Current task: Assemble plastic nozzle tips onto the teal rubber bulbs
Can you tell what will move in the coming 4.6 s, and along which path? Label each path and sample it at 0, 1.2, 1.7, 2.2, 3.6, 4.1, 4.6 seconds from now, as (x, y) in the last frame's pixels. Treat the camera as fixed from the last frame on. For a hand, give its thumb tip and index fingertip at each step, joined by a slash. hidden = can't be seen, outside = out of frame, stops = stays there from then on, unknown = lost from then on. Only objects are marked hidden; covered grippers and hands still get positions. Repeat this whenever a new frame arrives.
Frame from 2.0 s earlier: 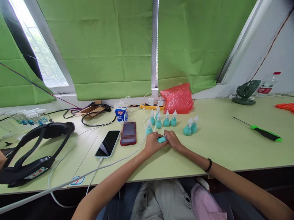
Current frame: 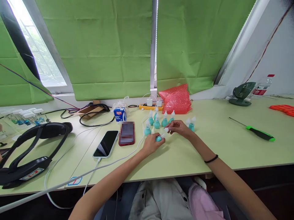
teal rubber bulb: (159, 139) (159, 142) (160, 142) (156, 139) (162, 136) (173, 115) hidden
clear plastic nozzle tip: (166, 130) (164, 139) (165, 138) (163, 133) (167, 124) (180, 105) (180, 108)
left hand: (165, 139)/(163, 141) (165, 143)/(163, 140) (166, 142)/(165, 138) (164, 135)/(164, 140) (166, 136)/(169, 136) (168, 141)/(169, 141) (167, 140)/(170, 142)
right hand: (169, 129)/(171, 130) (168, 139)/(165, 137) (168, 137)/(165, 136) (164, 130)/(162, 132) (167, 122)/(168, 125) (179, 101)/(179, 104) unknown

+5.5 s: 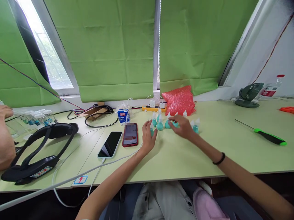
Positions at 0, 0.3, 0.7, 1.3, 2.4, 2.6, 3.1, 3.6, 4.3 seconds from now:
teal rubber bulb: (152, 131) (157, 136) (166, 136) (166, 137) (166, 138) (167, 138) (166, 139) (167, 137) (168, 136)
clear plastic nozzle tip: (151, 125) (153, 129) (158, 131) (155, 131) hidden hidden hidden hidden hidden
left hand: (157, 129)/(154, 120) (156, 129)/(153, 123) (160, 129)/(161, 131) (156, 130)/(156, 129) (162, 137)/(163, 139) (162, 136)/(162, 139) (160, 136)/(161, 138) (159, 135)/(160, 135) (156, 136)/(156, 137)
right hand: (169, 123)/(168, 120) (159, 138)/(160, 129) (161, 137)/(160, 134) (163, 137)/(162, 134) (164, 139)/(162, 137) (165, 139)/(162, 136) (165, 139)/(162, 137) (165, 139)/(163, 135) (163, 137)/(163, 134)

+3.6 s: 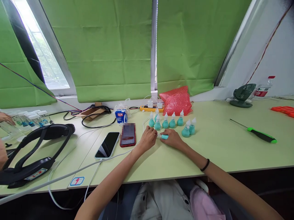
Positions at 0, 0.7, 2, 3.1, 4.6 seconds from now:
teal rubber bulb: (164, 137) (164, 136) (158, 141) (162, 133) (163, 133)
teal rubber bulb: (186, 132) (186, 132) (186, 132) (186, 132) (181, 126)
clear plastic nozzle tip: (188, 123) (188, 123) (188, 123) (188, 123) (178, 121)
right hand: (162, 138)/(160, 135) (160, 137)/(160, 134) (154, 143)/(157, 144) (162, 131)/(161, 129) (177, 125)/(178, 117)

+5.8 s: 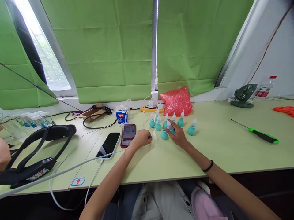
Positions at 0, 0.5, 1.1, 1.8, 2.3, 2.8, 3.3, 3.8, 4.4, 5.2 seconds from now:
teal rubber bulb: (172, 130) (172, 130) (168, 140) (170, 138) (168, 139) (167, 142) (165, 144) (165, 142) (166, 143) (170, 139)
clear plastic nozzle tip: (168, 123) (168, 123) (161, 137) (153, 129) hidden hidden hidden hidden hidden hidden
right hand: (167, 128)/(167, 120) (167, 129)/(167, 120) (160, 141)/(161, 140) (162, 139)/(162, 136) (162, 140)/(162, 137) (162, 138)/(161, 139) (162, 138)/(158, 136) (161, 136)/(160, 134) (162, 137)/(161, 136) (165, 133)/(161, 132)

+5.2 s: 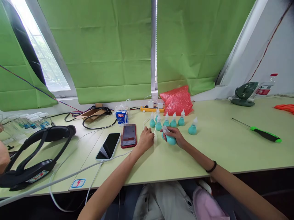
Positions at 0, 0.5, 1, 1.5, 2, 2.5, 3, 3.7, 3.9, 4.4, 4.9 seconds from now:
teal rubber bulb: (171, 139) (165, 140) (164, 145) (168, 140) (175, 133) stops
teal rubber bulb: (192, 130) (192, 130) (192, 130) (192, 130) (192, 130) (192, 130) (192, 130) (191, 130) (188, 124) (171, 138) (170, 141)
clear plastic nozzle tip: (195, 121) (195, 121) (195, 121) (195, 121) (195, 121) (195, 121) (195, 121) (195, 120) (196, 115) (163, 134) (157, 131)
left hand: (152, 138)/(155, 139) (161, 135)/(157, 143) (164, 136)/(156, 146) (160, 137)/(156, 135) (158, 137)/(159, 132) (157, 137)/(158, 132) (157, 135)/(158, 134) (158, 135)/(158, 132) (159, 133)/(159, 131) (162, 133)/(160, 141) (160, 133)/(161, 133)
right hand: (165, 133)/(161, 132) (160, 146)/(162, 147) (161, 153)/(163, 153) (164, 136)/(163, 139) (171, 128)/(168, 131) (172, 125)/(171, 126) (174, 124)/(174, 121) (190, 123)/(195, 118) (191, 118)/(196, 113) (164, 138)/(164, 136) (163, 141)/(163, 139)

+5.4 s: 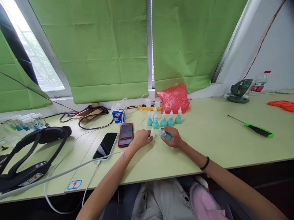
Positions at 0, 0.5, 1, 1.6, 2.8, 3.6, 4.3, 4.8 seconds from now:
teal rubber bulb: (168, 136) (166, 136) (164, 135) (163, 136) (163, 136) (168, 130) (163, 138) (161, 143)
left hand: (152, 136)/(150, 133) (157, 135)/(160, 129) (158, 135)/(161, 133) (157, 135)/(157, 136) (157, 134)/(158, 136) (150, 130)/(149, 132) (153, 129)/(152, 133) (160, 136)/(156, 143)
right hand: (162, 136)/(161, 135) (159, 136)/(157, 133) (159, 134)/(158, 132) (159, 135)/(158, 132) (160, 134)/(159, 132) (162, 128)/(162, 126) (157, 138)/(157, 134) (156, 144)/(159, 145)

